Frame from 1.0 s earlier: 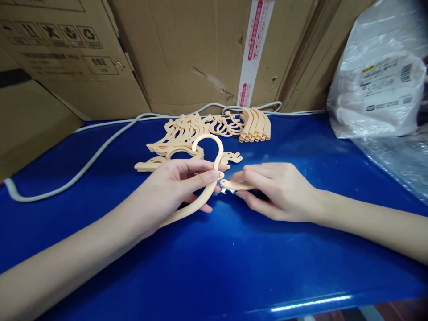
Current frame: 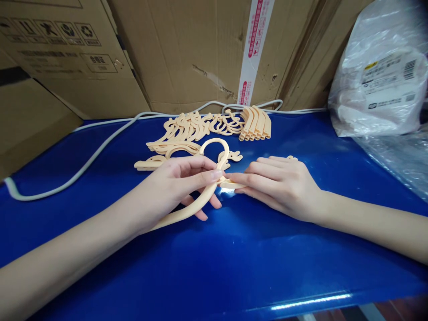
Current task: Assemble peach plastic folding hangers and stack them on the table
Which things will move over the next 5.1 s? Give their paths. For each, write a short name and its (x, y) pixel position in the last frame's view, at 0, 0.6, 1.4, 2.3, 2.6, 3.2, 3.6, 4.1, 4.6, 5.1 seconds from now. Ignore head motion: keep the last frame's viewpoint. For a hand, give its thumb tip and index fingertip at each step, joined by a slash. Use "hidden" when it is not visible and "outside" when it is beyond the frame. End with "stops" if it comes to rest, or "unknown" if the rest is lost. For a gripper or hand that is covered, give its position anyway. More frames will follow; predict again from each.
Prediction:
peach hanger arm with hook: (203, 199) (203, 198) (205, 195) (191, 191) (187, 191) (185, 191) (186, 193) (185, 193) (181, 195) (243, 194)
peach curved hanger arm: (254, 183) (254, 185) (253, 186) (251, 177) (252, 174) (242, 164) (240, 164) (242, 166) (242, 165) (254, 139)
left hand: (228, 175)/(225, 181) (227, 175)/(219, 183) (226, 178)/(221, 202) (229, 193)/(222, 200) (229, 192)/(221, 191) (230, 193)/(223, 181) (236, 199)/(226, 189) (234, 202)/(226, 190) (233, 204)/(225, 188) (227, 199)/(220, 195)
right hand: (239, 187)/(230, 179) (237, 194)/(227, 181) (237, 197)/(229, 186) (234, 201)/(239, 166) (232, 197)/(234, 148) (247, 168)/(244, 149) (243, 176)/(234, 171) (243, 174)/(235, 175) (243, 174)/(237, 176) (259, 157)/(250, 156)

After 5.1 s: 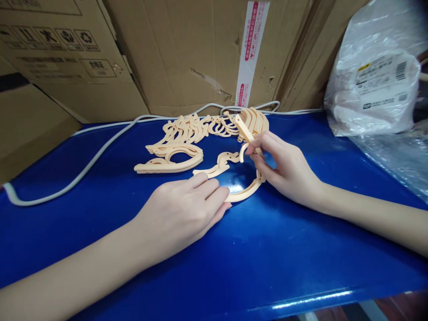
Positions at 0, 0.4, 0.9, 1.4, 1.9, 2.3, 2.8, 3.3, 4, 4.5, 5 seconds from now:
peach hanger arm with hook: (243, 194) (255, 187) (258, 184) (257, 185) (256, 182) (258, 186) (255, 181) (254, 181) (253, 183) stops
peach curved hanger arm: (252, 141) (250, 146) (252, 149) (251, 154) (248, 149) (253, 146) (252, 144) (253, 141) (252, 147) (253, 145) (249, 152)
peach hanger clip: (220, 163) (220, 163) (224, 164) (215, 167) (215, 170) (212, 170) (216, 171) (217, 181) (217, 185) (217, 185) (217, 188)
left hand: (227, 200)/(221, 196) (226, 191)/(228, 181) (236, 199)/(231, 173) (220, 187)/(219, 171) (208, 180)/(215, 170) (202, 171)/(213, 161) (219, 177)/(212, 176) (215, 180)/(210, 196) (227, 190)/(208, 188) (222, 188)/(211, 183) (222, 192)/(198, 196)
right hand: (257, 159)/(249, 157) (259, 154)/(254, 149) (259, 157)/(249, 147) (250, 160)/(245, 156) (237, 191)/(240, 185) (242, 197)/(237, 187) (241, 189)/(231, 179) (243, 189)/(230, 176) (244, 192)/(230, 180) (243, 191)/(230, 179) (241, 192)/(231, 184)

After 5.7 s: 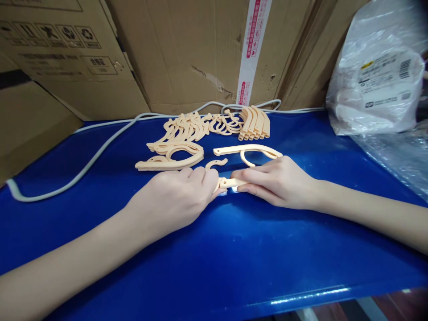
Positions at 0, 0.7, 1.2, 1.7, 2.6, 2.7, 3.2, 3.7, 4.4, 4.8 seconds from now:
peach hanger arm with hook: (249, 180) (251, 183) (251, 182) (251, 182) (243, 168) (242, 166) (247, 174) (254, 206) (251, 206) (250, 207)
peach curved hanger arm: (249, 147) (247, 151) (247, 150) (244, 145) (236, 138) (234, 137) (235, 143) (238, 136) stops
peach hanger clip: (216, 185) (216, 189) (215, 189) (215, 192) (207, 180) (206, 179) (210, 187) (221, 230) (237, 201) (242, 202)
left hand: (220, 185)/(199, 191) (222, 188)/(202, 192) (226, 187)/(201, 196) (225, 189)/(201, 197) (214, 177)/(197, 186) (212, 175)/(196, 183) (219, 181)/(202, 188) (227, 238)/(219, 236) (231, 206)/(236, 207) (233, 209)/(246, 210)
right hand: (241, 188)/(230, 179) (243, 190)/(231, 184) (241, 190)/(231, 183) (242, 190)/(228, 182) (244, 174)/(237, 164) (248, 164)/(242, 157) (250, 145)/(242, 154) (247, 153)/(240, 158) (245, 157)/(241, 161) (245, 158)/(242, 161)

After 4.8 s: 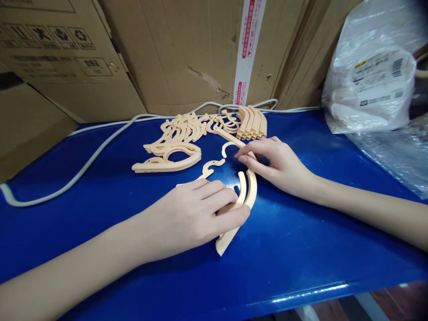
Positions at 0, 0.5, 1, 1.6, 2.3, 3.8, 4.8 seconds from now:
peach hanger arm with hook: (246, 207) (249, 210) (247, 211) (245, 198) (232, 195) (255, 225) (209, 214)
peach curved hanger arm: (233, 139) (233, 139) (232, 140) (225, 145) (227, 164) (249, 192) (239, 207)
peach hanger clip: (237, 202) (242, 205) (240, 206) (231, 198) (222, 190) hidden (216, 189)
peach hanger clip: (205, 170) (205, 170) (205, 170) (205, 170) hidden (224, 160) (255, 155)
left hand: (229, 210)/(242, 210) (232, 217)/(242, 216) (250, 250)/(245, 214) (230, 223)/(240, 210) (217, 195)/(238, 173) (229, 229)/(244, 224) (215, 194)/(213, 186)
right hand: (240, 158)/(238, 162) (240, 158)/(238, 163) (239, 159)/(237, 163) (238, 164)/(232, 166) (239, 174)/(233, 177) (242, 149)/(243, 153) (238, 165)/(233, 144)

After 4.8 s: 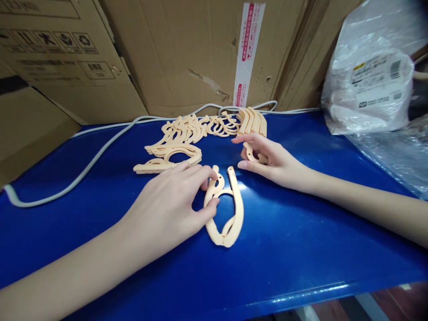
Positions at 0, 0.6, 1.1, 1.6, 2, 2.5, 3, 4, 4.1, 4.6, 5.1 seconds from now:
peach hanger arm with hook: (210, 214) (210, 173) (212, 172) (206, 163) (210, 164) (210, 162) (207, 161) (208, 164) (208, 164) (210, 165) (212, 169)
peach curved hanger arm: (239, 207) (223, 201) (225, 199) (221, 176) (222, 182) (221, 180) (221, 180) (223, 184) (223, 184) (225, 185) (226, 188)
peach hanger clip: (216, 190) (216, 174) (220, 175) (217, 163) (220, 165) (220, 164) (220, 162) hidden hidden hidden hidden
peach hanger clip: (254, 156) (255, 167) (251, 156) (251, 158) (253, 164) (254, 164) (253, 164) (252, 170) (253, 171) (254, 174) (258, 178)
left hand: (215, 195)/(213, 187) (205, 174)/(205, 177) (229, 204)/(228, 193) (223, 182)/(222, 185) (224, 186)/(223, 187) (223, 184)/(222, 187) (223, 184)/(229, 183) (223, 189)/(229, 185) (223, 189)/(229, 185) (224, 190)/(232, 186) (224, 193)/(230, 188)
right hand: (238, 166)/(233, 146) (244, 170)/(229, 153) (244, 158)/(235, 154) (245, 156)/(237, 156) (239, 169)/(237, 166) (238, 167)/(245, 172) (240, 168)/(251, 178) (241, 177)/(258, 177) (241, 177)/(258, 178) (242, 179)/(256, 178) (241, 185)/(259, 178)

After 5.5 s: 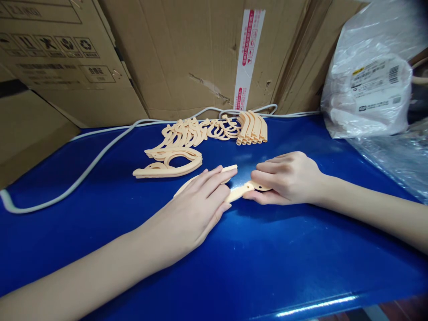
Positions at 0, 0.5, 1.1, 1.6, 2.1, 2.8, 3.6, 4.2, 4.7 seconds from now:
peach curved hanger arm: (230, 197) (231, 199) (235, 212) (238, 253) (239, 239) (226, 250) (232, 224) (233, 227) (236, 226)
peach hanger clip: hidden (224, 182) (226, 184) (228, 175) (224, 170) (223, 169) (225, 179) (225, 180) (223, 184)
peach hanger clip: (263, 187) (263, 188) (269, 201) (278, 248) (255, 207) (232, 245) (241, 226) (246, 212) (247, 208)
left hand: (228, 203)/(235, 195) (227, 205)/(230, 205) (230, 210)/(236, 209) (229, 197)/(233, 180) (226, 193)/(228, 177) (225, 195)/(230, 182) (208, 192)/(233, 175) (211, 189)/(230, 180) (205, 186)/(228, 183)
right hand: (244, 195)/(266, 186) (244, 198)/(269, 188) (252, 216)/(273, 199) (275, 312)/(266, 237) (274, 261)/(255, 224) (260, 295)/(229, 264) (247, 213)/(226, 207) (239, 237)/(228, 206) (240, 231)/(232, 193)

